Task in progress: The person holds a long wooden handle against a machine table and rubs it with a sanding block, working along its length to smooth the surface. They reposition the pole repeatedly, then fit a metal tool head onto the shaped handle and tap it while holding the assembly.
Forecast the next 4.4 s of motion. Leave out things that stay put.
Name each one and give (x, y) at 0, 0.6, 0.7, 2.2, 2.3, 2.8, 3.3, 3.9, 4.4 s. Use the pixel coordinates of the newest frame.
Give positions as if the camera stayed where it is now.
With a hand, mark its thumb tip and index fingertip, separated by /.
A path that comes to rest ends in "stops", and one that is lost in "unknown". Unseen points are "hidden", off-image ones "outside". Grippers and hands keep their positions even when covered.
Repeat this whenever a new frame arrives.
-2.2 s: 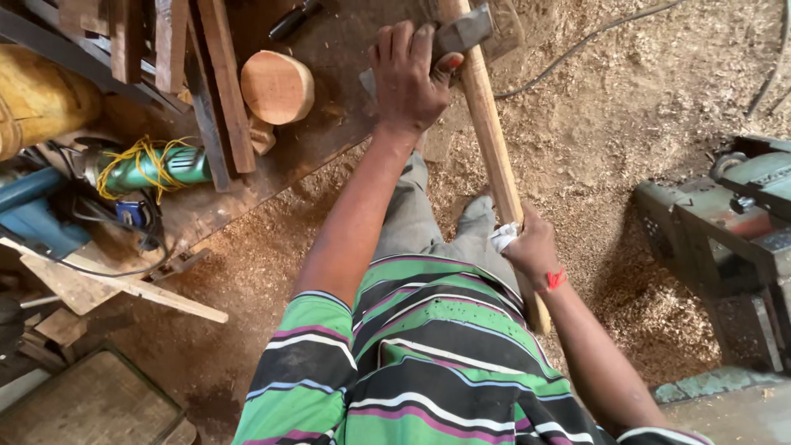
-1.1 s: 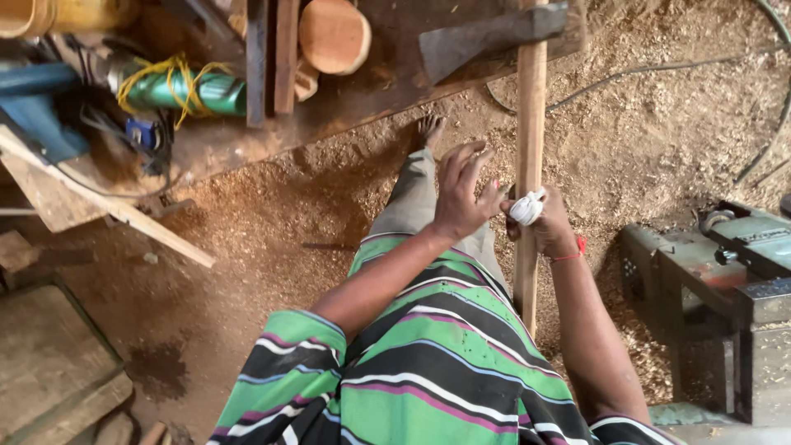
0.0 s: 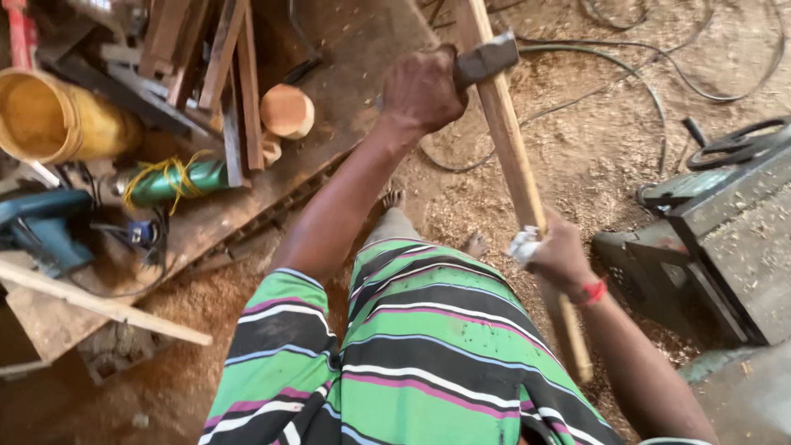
long wooden handle: (519, 179) (534, 235) (542, 256) outside outside (743, 392) (725, 404) (691, 374) (736, 356)
metal axe head: (463, 69) (419, 35) (400, 36) (401, 90) stops
left hand: (450, 80)/(446, 76) (428, 61)/(412, 50) (414, 57)/(390, 53) (744, 366)/(775, 343) (697, 410)/(712, 392) (745, 431)/(723, 409) (748, 426)/(737, 420) (655, 427)/(616, 413) (716, 399)/(669, 383)
right hand: (513, 242)/(521, 217) (567, 358)/(584, 345) (567, 384)/(582, 369) outside outside (652, 438)/(679, 440) outside (566, 418)/(615, 430) (627, 398)/(675, 405)

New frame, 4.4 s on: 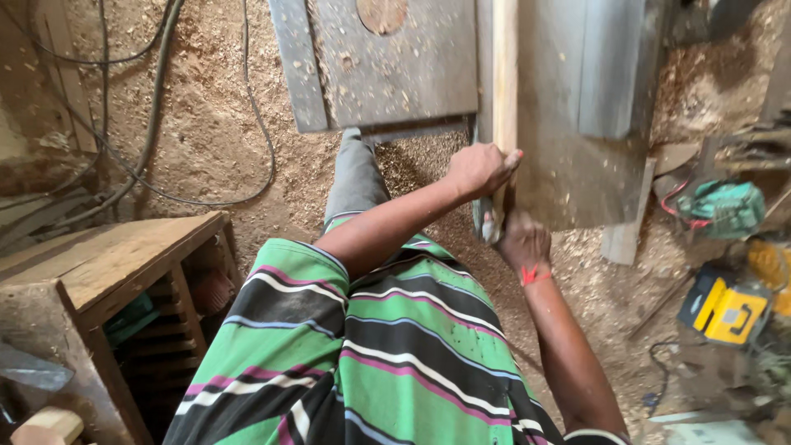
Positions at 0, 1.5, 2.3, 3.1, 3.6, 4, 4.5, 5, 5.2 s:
long wooden handle: (504, 99) (497, 138) outside (499, 133) (499, 118) outside (514, 47) (493, 144) (495, 132)
left hand: (522, 156)/(495, 178) (512, 204)/(495, 226) (423, 144)/(410, 168) (516, 201)/(507, 211) (512, 187)/(482, 211) (440, 148)/(424, 181) (495, 116)/(474, 147) (510, 203)/(497, 216) (510, 189)/(494, 205)
right hand: (491, 217)/(513, 189) (488, 258)/(503, 239) outside (498, 252)/(509, 220) (488, 231)/(504, 207) (497, 42)/outside (507, 135)/(540, 91) (482, 254)/(504, 230) (482, 236)/(497, 220)

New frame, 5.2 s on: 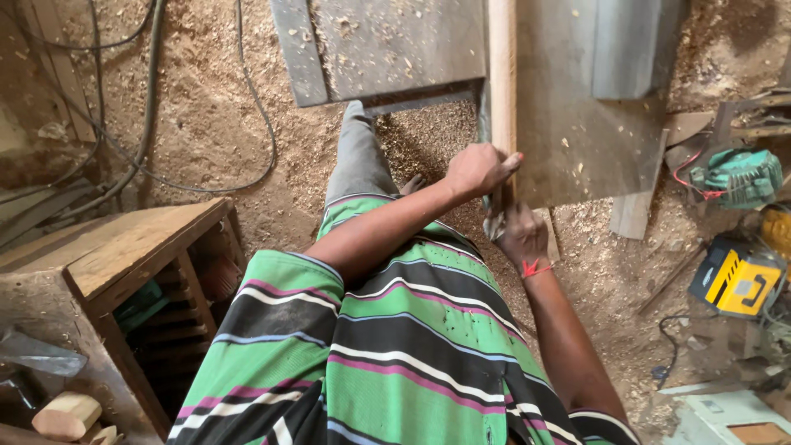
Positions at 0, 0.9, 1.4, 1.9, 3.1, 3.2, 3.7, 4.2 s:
long wooden handle: (503, 99) (516, 35) (502, 125) outside (505, 103) (508, 85) outside (514, 89)
left hand: (520, 157)/(503, 176) (526, 90)/(497, 97) (517, 180)/(498, 202) (469, 133)/(447, 161) (520, 164)/(498, 184) (510, 149)/(486, 172) (447, 115)/(430, 140) (534, 170)/(509, 181)
right hand: (491, 209)/(506, 193) (499, 139)/(527, 131) (496, 234)/(519, 200) (507, 73)/(536, 20) (503, 214)/(518, 195) (502, 186)/(517, 168) outside (505, 204)/(533, 196)

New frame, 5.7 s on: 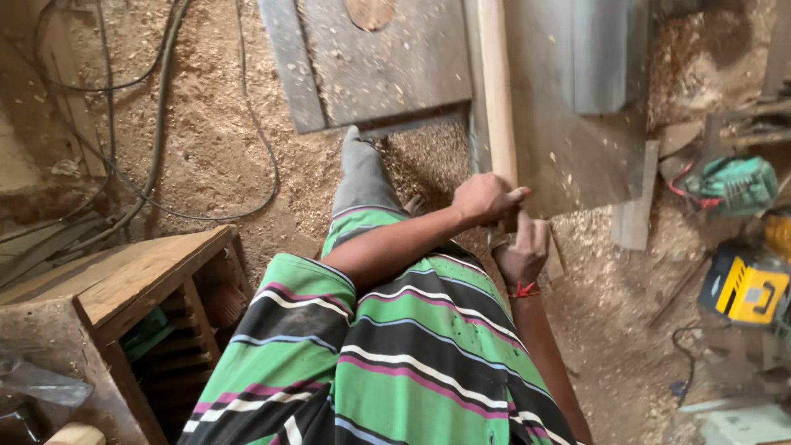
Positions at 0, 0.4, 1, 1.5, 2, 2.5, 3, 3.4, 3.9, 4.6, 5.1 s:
long wooden handle: (498, 105) (498, 100) outside (490, 106) (494, 99) outside (501, 92) (500, 101) outside (225, 29) outside
left hand: (527, 185)/(506, 203) (516, 172)/(493, 190) (448, 103)/(434, 134) (515, 192)/(498, 193) (518, 171)/(500, 195) (444, 130)/(433, 149) (527, 171)/(496, 190) (518, 175)/(497, 194) (431, 116)/(412, 145) (239, 91)/(234, 64) (206, 89)/(199, 66)
right hand: (501, 217)/(520, 204) (501, 207)/(509, 189) outside (501, 240)/(521, 211) (497, 221)/(517, 189) outside (502, 216)/(521, 207) (498, 227)/(517, 200) outside (415, 179)/(420, 155) (272, 83)/(314, 35)

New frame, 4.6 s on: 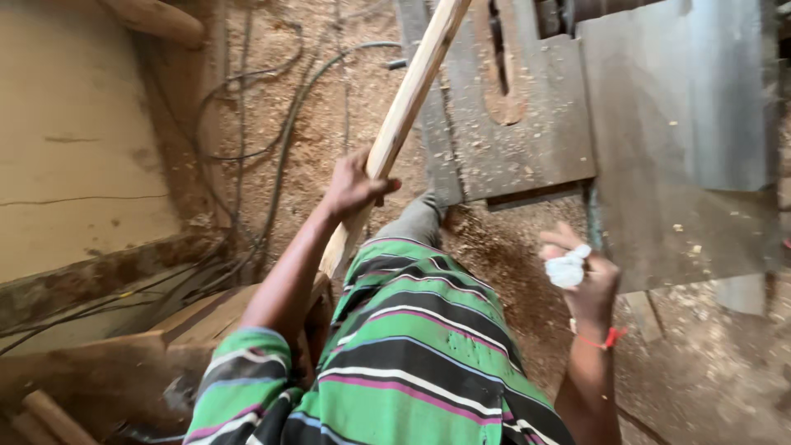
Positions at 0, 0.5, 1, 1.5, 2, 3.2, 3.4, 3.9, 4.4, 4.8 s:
long wooden handle: (393, 133) (415, 101) (241, 74) outside outside outside outside (508, 1) (530, 13) outside
left hand: (400, 179)/(393, 157) (371, 177)/(366, 160) (240, 76)/(233, 47) outside outside outside outside outside (521, 8)/outside outside
right hand: (548, 252)/(552, 231) (495, 199)/(528, 165) (393, 141)/(395, 125) outside outside outside outside outside outside outside

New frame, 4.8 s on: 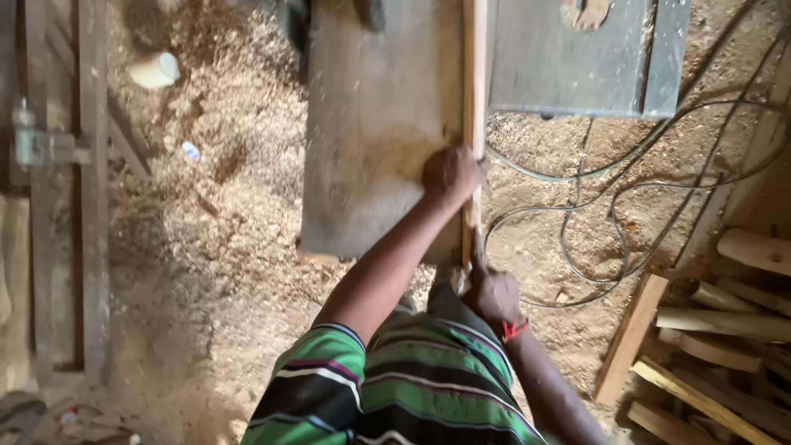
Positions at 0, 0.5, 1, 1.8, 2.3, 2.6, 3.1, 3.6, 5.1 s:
long wooden handle: (475, 117) (484, 153) outside (475, 161) (484, 66) (484, 20) (478, 169) (492, 76) (491, 11)
left hand: (488, 160)/(467, 168) (494, 201)/(473, 221) (484, 9)/(458, 41) (490, 192)/(469, 209) (497, 60)/(472, 87) (499, 2)/(471, 30) (494, 193)/(473, 213) (502, 66)/(485, 92) (486, 7)/(463, 34)
right hand: (458, 272)/(481, 228) (471, 320)/(496, 283) (463, 66)/(495, 8) (461, 328)/(486, 288) (470, 181)/(499, 138) (473, 107)/(493, 54) (464, 322)/(485, 285) (478, 201)/(511, 160) (468, 68)/(506, 4)

